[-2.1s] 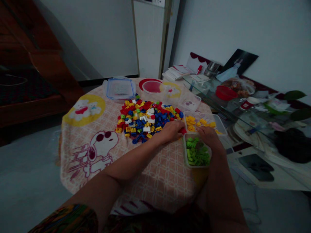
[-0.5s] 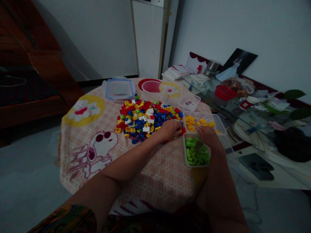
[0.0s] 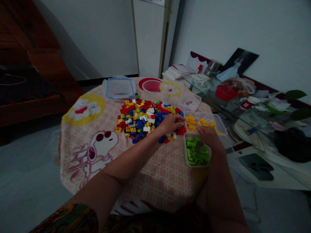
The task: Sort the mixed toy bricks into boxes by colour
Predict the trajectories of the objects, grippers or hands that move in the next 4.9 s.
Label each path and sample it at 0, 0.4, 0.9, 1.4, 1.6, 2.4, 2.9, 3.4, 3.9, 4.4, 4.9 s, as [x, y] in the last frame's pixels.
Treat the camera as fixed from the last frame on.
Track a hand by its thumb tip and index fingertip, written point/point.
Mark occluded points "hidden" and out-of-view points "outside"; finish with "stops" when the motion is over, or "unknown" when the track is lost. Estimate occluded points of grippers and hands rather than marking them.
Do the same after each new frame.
left hand: [182, 125]/[185, 122] [171, 130]/[172, 130] [172, 130]/[174, 130] [172, 130]/[174, 129] [173, 129]/[174, 129] [176, 123]/[178, 123] [171, 129]/[172, 127] [172, 130]/[175, 129] [174, 132]/[177, 132] [178, 129]/[181, 129] [178, 130]/[180, 130]

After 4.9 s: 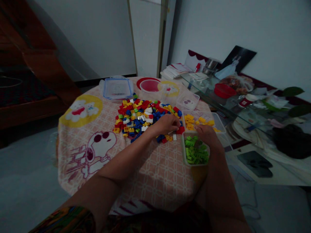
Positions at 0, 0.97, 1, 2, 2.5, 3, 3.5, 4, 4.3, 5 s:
yellow toy brick: [178, 127] [186, 124] [187, 123] hidden hidden hidden hidden hidden hidden hidden
yellow toy brick: [169, 137] [169, 137] [169, 137] [169, 137] [169, 137] [169, 137] hidden hidden hidden [186, 126]
left hand: [176, 129]/[178, 129] [184, 127]/[187, 122] [184, 127]/[188, 121] [165, 130]/[167, 132] [166, 128]/[168, 127] [167, 130]/[168, 129] [182, 127]/[187, 124] [172, 134]/[174, 134] [173, 137]/[174, 135] [185, 130]/[184, 128]

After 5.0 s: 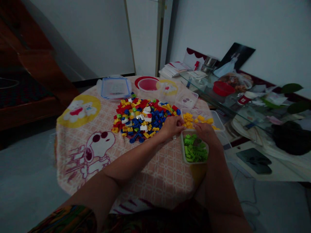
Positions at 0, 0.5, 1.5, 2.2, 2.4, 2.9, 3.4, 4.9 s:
left hand: [184, 129]/[183, 126] [168, 121]/[169, 119] [164, 132]/[168, 124] [162, 120]/[168, 115] [166, 120]/[171, 115] [172, 122]/[175, 120] [175, 121]/[178, 121] [175, 122]/[178, 121]

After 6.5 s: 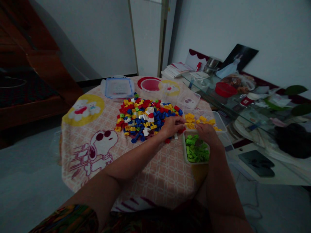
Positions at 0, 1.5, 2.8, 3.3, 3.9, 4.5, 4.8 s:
left hand: [184, 127]/[185, 125] [163, 130]/[163, 129] [155, 123]/[156, 125] [158, 133]/[159, 134] [179, 125]/[181, 122] [158, 115]/[161, 112] [146, 120]/[148, 117]

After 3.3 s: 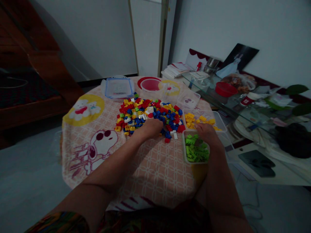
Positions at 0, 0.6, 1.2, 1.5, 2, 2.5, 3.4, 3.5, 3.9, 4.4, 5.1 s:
left hand: [158, 133]/[159, 133] [179, 124]/[181, 122] [158, 115]/[161, 112] [146, 120]/[148, 117] [156, 118]/[160, 114] [149, 123]/[152, 122] [187, 128]/[190, 119] [184, 127]/[188, 119] [150, 117]/[151, 117] [147, 123]/[147, 124] [185, 130]/[192, 120]

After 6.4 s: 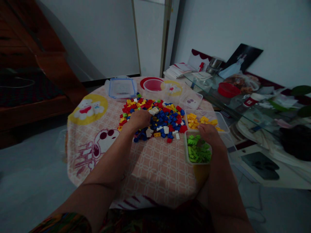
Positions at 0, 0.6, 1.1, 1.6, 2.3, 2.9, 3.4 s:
left hand: [147, 124]/[147, 122] [149, 124]/[151, 124] [158, 120]/[161, 120] [186, 126]/[192, 118] [154, 124]/[155, 123] [156, 121]/[158, 121] [184, 126]/[185, 124]

